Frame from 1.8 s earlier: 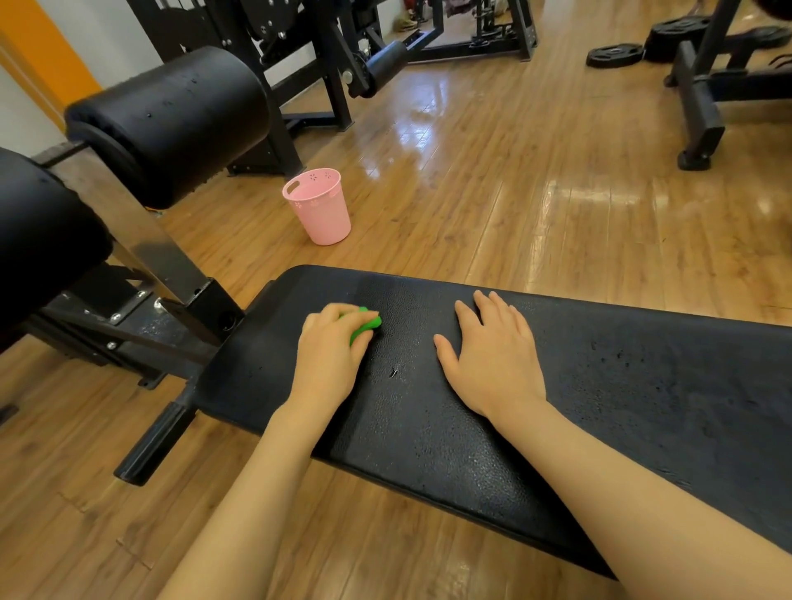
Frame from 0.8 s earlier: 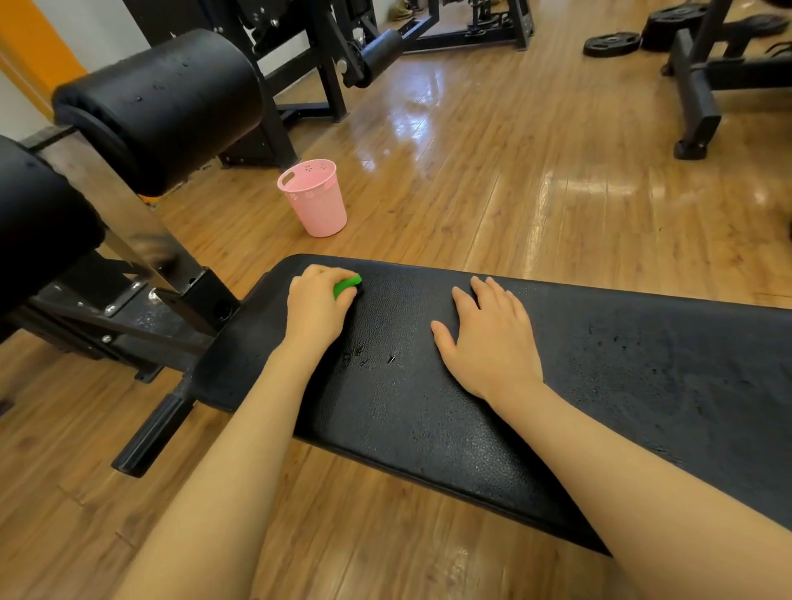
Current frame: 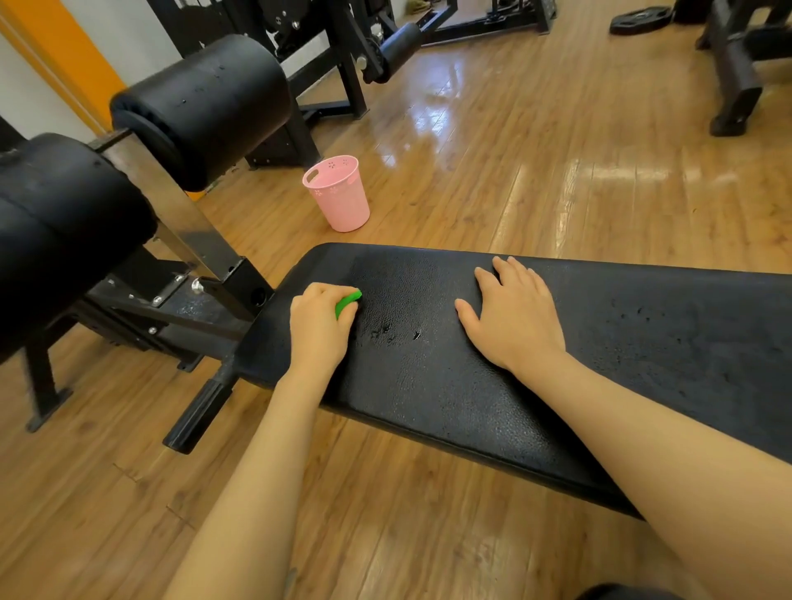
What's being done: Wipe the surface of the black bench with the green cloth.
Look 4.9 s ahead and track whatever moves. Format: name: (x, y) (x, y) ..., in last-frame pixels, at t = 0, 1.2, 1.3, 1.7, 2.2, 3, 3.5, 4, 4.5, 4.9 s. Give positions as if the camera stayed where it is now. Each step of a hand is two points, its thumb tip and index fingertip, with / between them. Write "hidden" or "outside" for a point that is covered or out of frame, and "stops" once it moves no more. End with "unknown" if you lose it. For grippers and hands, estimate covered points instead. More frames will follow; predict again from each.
green cleaning cloth: (346, 301) (370, 335) (367, 343) (397, 288) (404, 312) (406, 339) (424, 311) (413, 364) (399, 364) (385, 332)
left hand: (353, 301)/(358, 289) (374, 340)/(379, 325) (370, 349)/(375, 335) (400, 293)/(402, 279) (405, 316)/(409, 301) (410, 343)/(414, 328) (427, 317)/(429, 304) (416, 370)/(420, 352) (398, 372)/(402, 352) (386, 335)/(388, 320)
right hand: (459, 297)/(481, 264) (458, 297)/(482, 265) (458, 296)/(482, 264) (459, 297)/(483, 264) (460, 296)/(482, 262) (461, 302)/(476, 277) (463, 333)/(467, 298) (461, 335)/(466, 301) (434, 343)/(453, 307) (433, 346)/(453, 309)

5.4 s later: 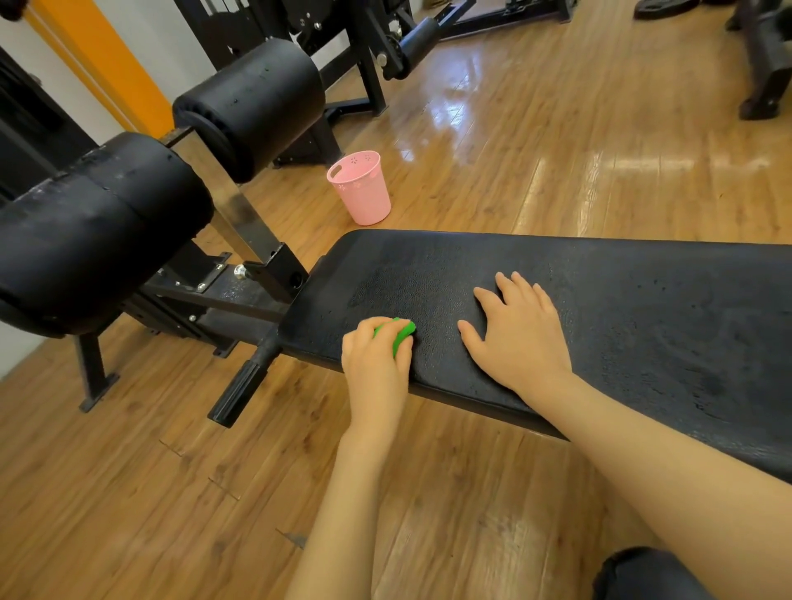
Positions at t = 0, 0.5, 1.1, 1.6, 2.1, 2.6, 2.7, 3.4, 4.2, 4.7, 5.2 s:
green cleaning cloth: (403, 333) (388, 335) (379, 318) (370, 290) (349, 313) (333, 345) (334, 340) (332, 289) (230, 134) (290, 234) (382, 219)
left hand: (405, 338)/(407, 325) (390, 341)/(392, 326) (381, 322)/(384, 310) (371, 293)/(373, 282) (354, 313)/(353, 303) (340, 348)/(339, 332) (341, 343)/(339, 329) (336, 303)/(335, 280) (231, 132)/(242, 122) (295, 229)/(298, 223) (384, 221)/(386, 212)
right hand: (461, 316)/(478, 282) (460, 317)/(478, 283) (461, 315)/(478, 282) (461, 315)/(477, 283) (461, 316)/(478, 282) (461, 319)/(479, 285) (461, 319)/(478, 285) (505, 282)/(528, 244) (330, 103)/(392, 75) (352, 231)/(382, 205) (399, 264)/(416, 247)

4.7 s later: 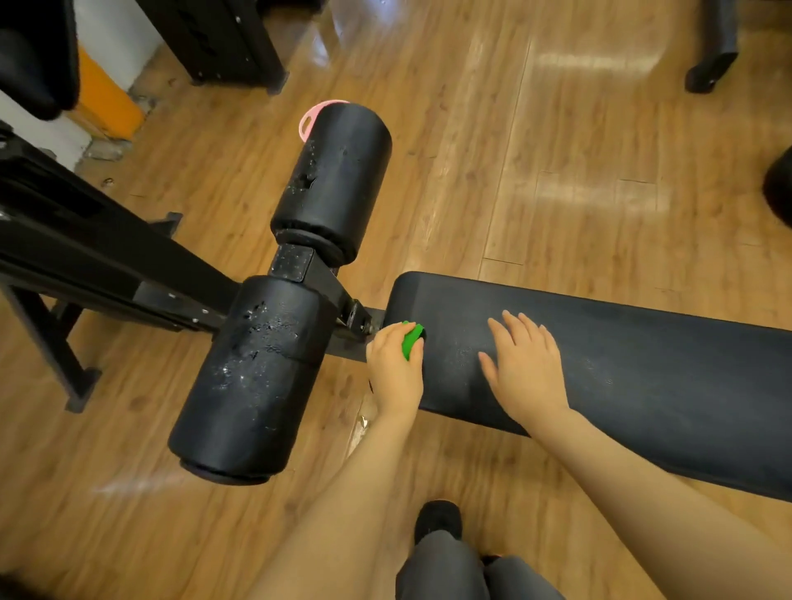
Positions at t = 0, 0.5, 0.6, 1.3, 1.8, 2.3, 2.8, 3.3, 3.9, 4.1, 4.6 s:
green cleaning cloth: (412, 338) (445, 275) (446, 277) (445, 283) (432, 316) (423, 314) (417, 292) (408, 274) (401, 294) (395, 333) (407, 316)
left hand: (420, 337)/(412, 322) (449, 279)/(447, 267) (449, 279)/(449, 269) (446, 287)/(448, 278) (434, 321)/(437, 310) (425, 318)/(429, 308) (420, 297)/(422, 287) (412, 279)/(412, 268) (404, 299)/(404, 286) (398, 337)/(400, 322) (408, 321)/(408, 307)
right hand: (482, 352)/(494, 319) (462, 315)/(473, 297) (463, 312)/(473, 294) (461, 312)/(467, 292) stops

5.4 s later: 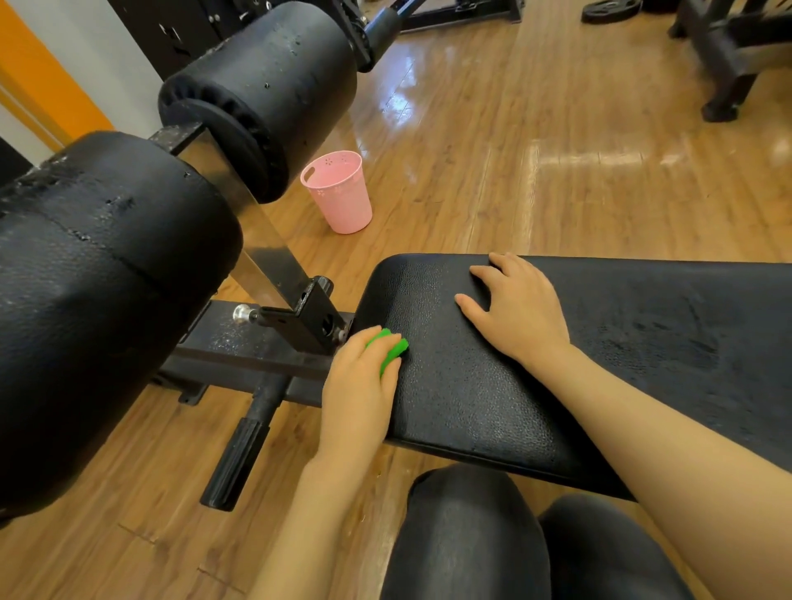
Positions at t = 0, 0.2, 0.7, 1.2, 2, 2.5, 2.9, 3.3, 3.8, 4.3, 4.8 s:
green cleaning cloth: (394, 350) (406, 321) (408, 342) (413, 359) (396, 353) (371, 374) (350, 400) (343, 370) (357, 333) (360, 335) (325, 336)
left hand: (392, 362)/(397, 340) (404, 330)/(405, 314) (407, 355)/(408, 333) (411, 372)/(415, 349) (398, 365)/(397, 346) (373, 385)/(376, 364) (356, 407)/(357, 384) (348, 371)/(347, 351) (360, 337)/(361, 321) (366, 338)/(360, 319) (359, 331)/(322, 309)
right hand: (460, 295)/(477, 270) (460, 295)/(477, 269) (462, 296)/(476, 261) (465, 301)/(466, 277) (448, 335)/(453, 310) (447, 340)/(455, 311) (446, 339)/(453, 310) (446, 338)/(453, 308) (446, 337)/(453, 307) (446, 341)/(455, 309) (465, 299)/(458, 258)

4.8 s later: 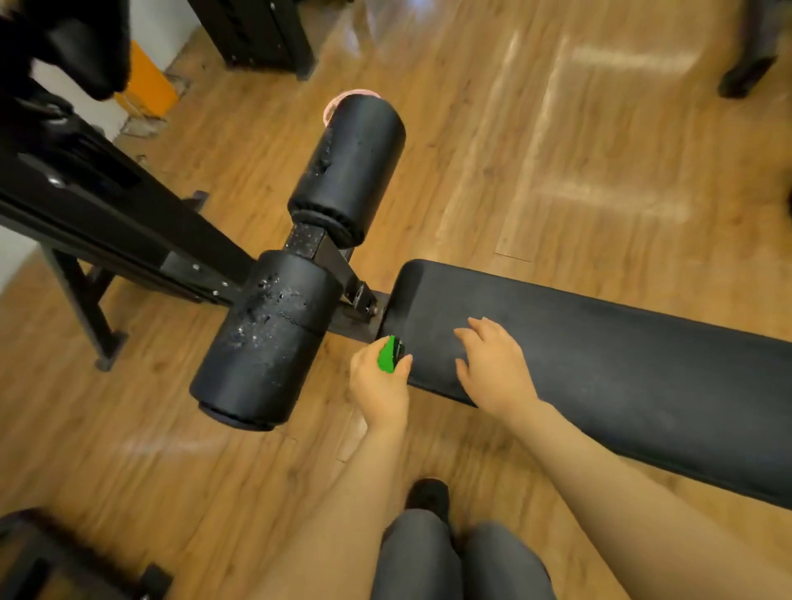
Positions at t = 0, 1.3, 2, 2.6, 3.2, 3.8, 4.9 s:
green cleaning cloth: (390, 354) (407, 393) (380, 389) (369, 374) (370, 370) (387, 375) (466, 402)
left hand: (407, 355)/(387, 337) (411, 378)/(391, 386) (380, 380)/(369, 386) (374, 375)/(365, 374) (373, 370)/(358, 371) (395, 381)/(376, 377) (476, 408)/(454, 403)
right hand: (457, 352)/(457, 323) (511, 343)/(480, 320) (422, 348)/(398, 331) (428, 354)/(406, 336) (428, 354)/(406, 335) (427, 355)/(406, 335) (515, 387)/(488, 373)

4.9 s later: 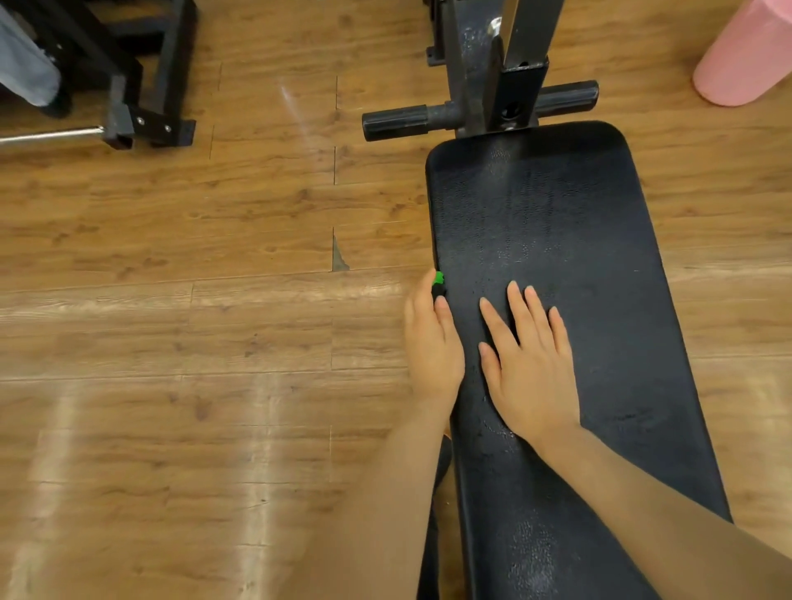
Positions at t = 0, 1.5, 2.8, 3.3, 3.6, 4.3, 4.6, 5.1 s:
green cleaning cloth: (438, 282) (444, 349) (449, 440) (462, 537) (456, 494) (462, 594) outside outside
left hand: (436, 297)/(430, 269) (443, 368)/(435, 334) (449, 456)/(438, 419) (463, 559)/(451, 507) (458, 515)/(446, 467) outside/(450, 562) outside/(458, 597) outside
right hand: (489, 340)/(492, 299) (497, 409)/(502, 364) (517, 527)/(519, 473) (525, 567)/(526, 509) outside/(529, 541) outside outside outside

